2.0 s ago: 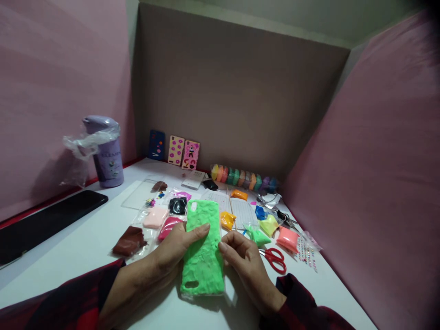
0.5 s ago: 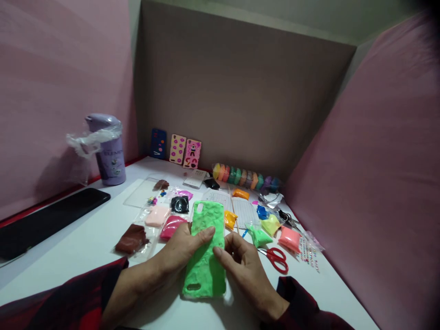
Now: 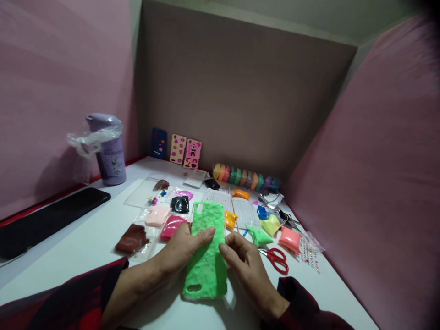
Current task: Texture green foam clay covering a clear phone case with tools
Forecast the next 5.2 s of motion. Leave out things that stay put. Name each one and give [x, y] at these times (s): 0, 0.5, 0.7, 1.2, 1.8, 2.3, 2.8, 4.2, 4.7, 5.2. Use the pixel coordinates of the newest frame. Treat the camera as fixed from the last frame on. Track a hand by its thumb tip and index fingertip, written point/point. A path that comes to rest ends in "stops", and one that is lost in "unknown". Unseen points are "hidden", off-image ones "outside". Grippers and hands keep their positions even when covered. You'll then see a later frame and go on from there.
green clay-covered phone case: [206, 251] [206, 252] [206, 251] [206, 252] [206, 253] [208, 253] [207, 252] hidden hidden [200, 230]
right hand: [220, 244]/[227, 256] [220, 242]/[226, 256] [221, 242]/[227, 255] [221, 239]/[228, 254] [222, 238]/[229, 255] [225, 235]/[230, 254] [230, 232]/[230, 250] [230, 248]/[222, 229] [235, 249]/[223, 230] [262, 235]/[248, 226]

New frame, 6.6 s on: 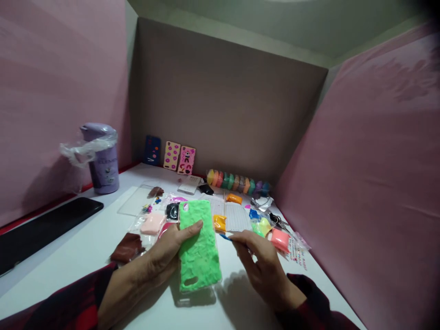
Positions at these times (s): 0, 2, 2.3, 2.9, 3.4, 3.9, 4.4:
green clay-covered phone case: [199, 245] [202, 256] [201, 258] [201, 260] stops
blue sculpting tool: [228, 237] [225, 253] [226, 253] [226, 256] [226, 258] stops
left hand: [206, 222]/[207, 213] [191, 246]/[194, 236] [196, 251]/[200, 241] [200, 244]/[205, 236] [211, 238]/[214, 237] [215, 235]/[218, 237] [214, 235]/[218, 239]
right hand: [240, 244]/[232, 241] [235, 256]/[233, 263] [235, 255]/[232, 263] [234, 259]/[232, 265] [234, 259]/[233, 267] stops

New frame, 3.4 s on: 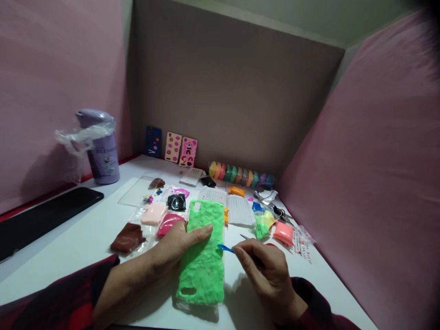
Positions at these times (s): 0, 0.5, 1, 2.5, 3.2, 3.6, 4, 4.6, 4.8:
left hand: [213, 229]/[216, 228] [217, 226]/[220, 229] [217, 226]/[221, 231] [219, 229]/[223, 230] [217, 244]/[224, 233] [212, 242]/[221, 233] [210, 233]/[220, 226] [210, 228]/[216, 227] [213, 230]/[217, 228]
right hand: [237, 251]/[235, 259] [237, 254]/[233, 261] [237, 253]/[234, 261] [240, 248]/[237, 258] [241, 247]/[241, 259] [240, 249]/[241, 263] [238, 252]/[239, 266] [238, 253]/[238, 269] [236, 254]/[237, 269]

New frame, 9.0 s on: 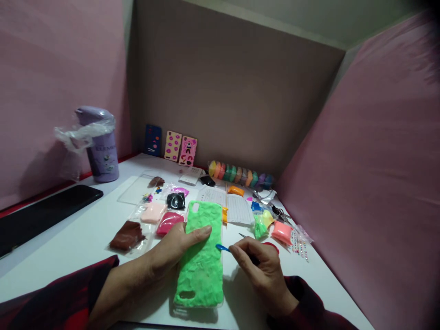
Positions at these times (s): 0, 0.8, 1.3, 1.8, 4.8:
green clay-covered phone case: [201, 253] [202, 255] [202, 253] [202, 241] [203, 244]
blue sculpting tool: [226, 249] [228, 248] [226, 245] [227, 239] [230, 239]
left hand: [218, 228]/[222, 228] [217, 228]/[220, 228] [215, 227]/[219, 227] [202, 267]/[202, 238] [214, 243]/[215, 225]

